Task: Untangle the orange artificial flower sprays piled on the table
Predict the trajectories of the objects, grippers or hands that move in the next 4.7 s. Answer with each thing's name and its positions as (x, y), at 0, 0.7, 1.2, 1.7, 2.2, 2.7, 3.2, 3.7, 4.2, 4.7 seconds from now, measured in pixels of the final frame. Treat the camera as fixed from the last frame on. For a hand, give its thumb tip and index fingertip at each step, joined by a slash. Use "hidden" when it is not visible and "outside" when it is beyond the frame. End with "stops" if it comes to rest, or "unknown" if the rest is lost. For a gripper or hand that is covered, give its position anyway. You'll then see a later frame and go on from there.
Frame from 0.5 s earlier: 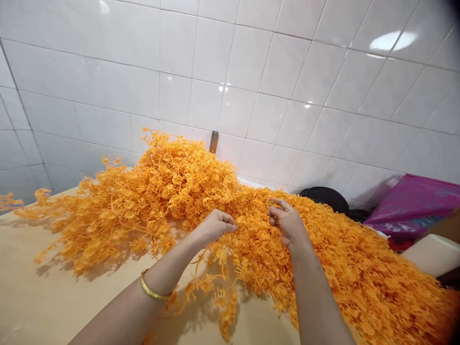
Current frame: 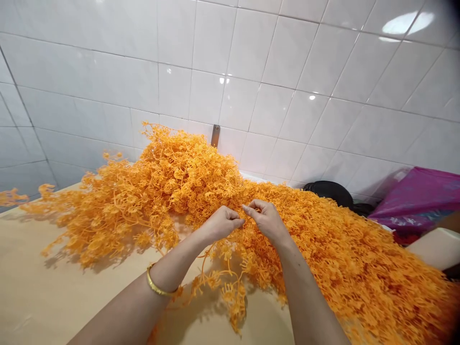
orange artificial flower spray: (223, 270) (223, 264) (220, 268) (220, 259) (220, 265) (206, 258) (214, 258) (223, 261) (225, 257) (220, 255)
left hand: (248, 221)/(232, 226) (241, 208)/(230, 220) (248, 211)/(229, 218) (234, 201)/(224, 207) (245, 206)/(239, 218) (226, 194)/(226, 202) (227, 188)/(228, 194) (249, 220)/(242, 220) (246, 222)/(242, 221) (250, 215)/(249, 222)
right hand: (242, 205)/(247, 216) (245, 207)/(248, 216) (253, 194)/(260, 211) (258, 196)/(259, 200) (248, 194)/(252, 210) (277, 200)/(278, 201) (235, 208)/(237, 215) (245, 202)/(247, 211) (248, 205)/(251, 213) (263, 196)/(265, 205)

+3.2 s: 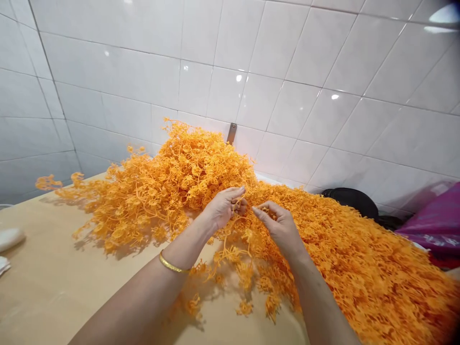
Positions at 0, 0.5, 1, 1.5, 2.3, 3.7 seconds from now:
orange artificial flower spray: (231, 259) (240, 263) (242, 260) (239, 257) (237, 258) (240, 268)
left hand: (246, 189)/(247, 194) (268, 224)/(260, 223) (265, 225)/(260, 224) (273, 219)/(270, 226) (271, 223)/(271, 231) (264, 212)/(258, 222)
right hand: (255, 210)/(256, 217) (266, 205)/(266, 214) (268, 208)/(271, 217) (285, 200)/(287, 210) (278, 201)/(282, 211) (267, 213)/(270, 224)

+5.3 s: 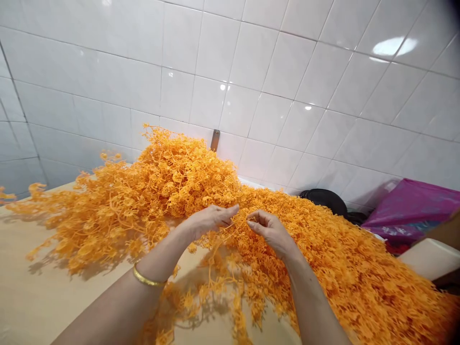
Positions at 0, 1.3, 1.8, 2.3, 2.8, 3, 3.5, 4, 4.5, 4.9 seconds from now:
orange artificial flower spray: (219, 278) (218, 285) (217, 284) (225, 284) (233, 286) (229, 282) (223, 282) (224, 291) (221, 295) (225, 288)
right hand: (248, 221)/(249, 223) (241, 217)/(243, 224) (242, 216)/(244, 224) (250, 218)/(251, 220) (268, 210)/(270, 217) (281, 205)/(285, 205) (246, 212)/(247, 223) (271, 206)/(271, 216) (288, 203)/(289, 213) (271, 212)/(268, 208)

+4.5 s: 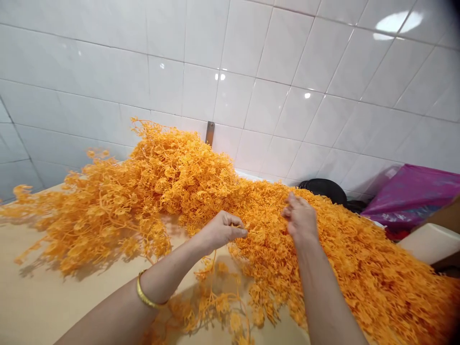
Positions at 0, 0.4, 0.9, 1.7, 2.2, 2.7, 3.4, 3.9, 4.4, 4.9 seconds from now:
orange artificial flower spray: (216, 290) (219, 284) (217, 282) (217, 282) (211, 292) (194, 281) (181, 262) (194, 261) (213, 264) (206, 272)
left hand: (250, 233)/(242, 238) (244, 217)/(237, 224) (247, 216)/(245, 224) (239, 210)/(237, 218) (242, 215)/(238, 223) (232, 201)/(230, 208) (204, 164)/(205, 176) (218, 172)/(223, 185) (233, 223)/(232, 235) (223, 229)/(227, 231)
right hand: (284, 194)/(286, 204) (267, 204)/(264, 200) (246, 205)/(248, 216) (245, 208)/(243, 212) (247, 203)/(249, 211) (285, 203)/(283, 211) (248, 252)/(246, 241) (218, 239)/(217, 245) (236, 232)/(232, 235) (250, 232)/(246, 221)

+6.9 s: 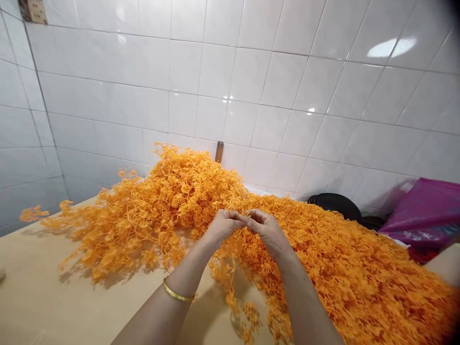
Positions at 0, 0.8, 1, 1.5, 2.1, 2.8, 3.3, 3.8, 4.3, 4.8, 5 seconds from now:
orange artificial flower spray: (231, 268) (232, 269) (230, 263) (231, 256) (235, 262) (239, 262) (239, 268) (238, 270) (232, 256) (236, 263) (237, 264)
left hand: (248, 226)/(244, 226) (238, 211)/(233, 213) (229, 203)/(224, 210) (245, 222)/(243, 213) (253, 229)/(251, 229) (247, 217)/(242, 221) (249, 225)/(243, 229) (257, 231)/(249, 236) (247, 215)/(235, 223) (263, 228)/(248, 234) (265, 228)/(251, 234)
right hand: (244, 217)/(244, 220) (274, 206)/(274, 209) (267, 210)/(268, 204) (246, 219)/(252, 225) (250, 213)/(250, 220) (263, 208)/(258, 211) (250, 220)/(257, 223) (269, 209)/(275, 216) (262, 207)/(258, 213) (263, 208)/(266, 214) (262, 206)/(266, 212)

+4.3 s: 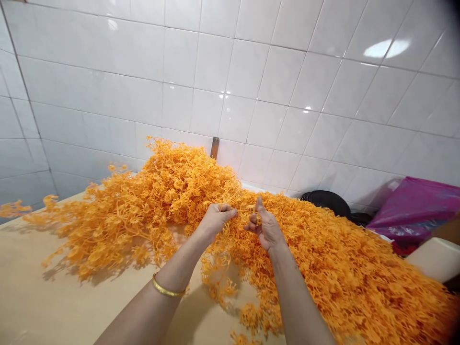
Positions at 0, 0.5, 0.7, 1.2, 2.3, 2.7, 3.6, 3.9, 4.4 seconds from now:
orange artificial flower spray: (224, 251) (228, 258) (229, 258) (224, 240) (227, 244) (225, 245) (224, 252) (227, 248) (224, 250)
left hand: (241, 211)/(228, 218) (255, 223)/(240, 229) (257, 223)/(243, 229) (237, 203)/(234, 210) (226, 198)/(233, 213) (225, 197)/(232, 209) (243, 217)/(236, 222) (233, 206)/(229, 212) (231, 201)/(225, 210)
right hand: (255, 202)/(251, 208) (256, 203)/(259, 210) (255, 202)/(259, 208) (267, 204)/(268, 204) (250, 206)/(249, 217) (231, 215)/(234, 222) (277, 201)/(281, 211) (251, 207)/(251, 204) (227, 224)/(233, 228)

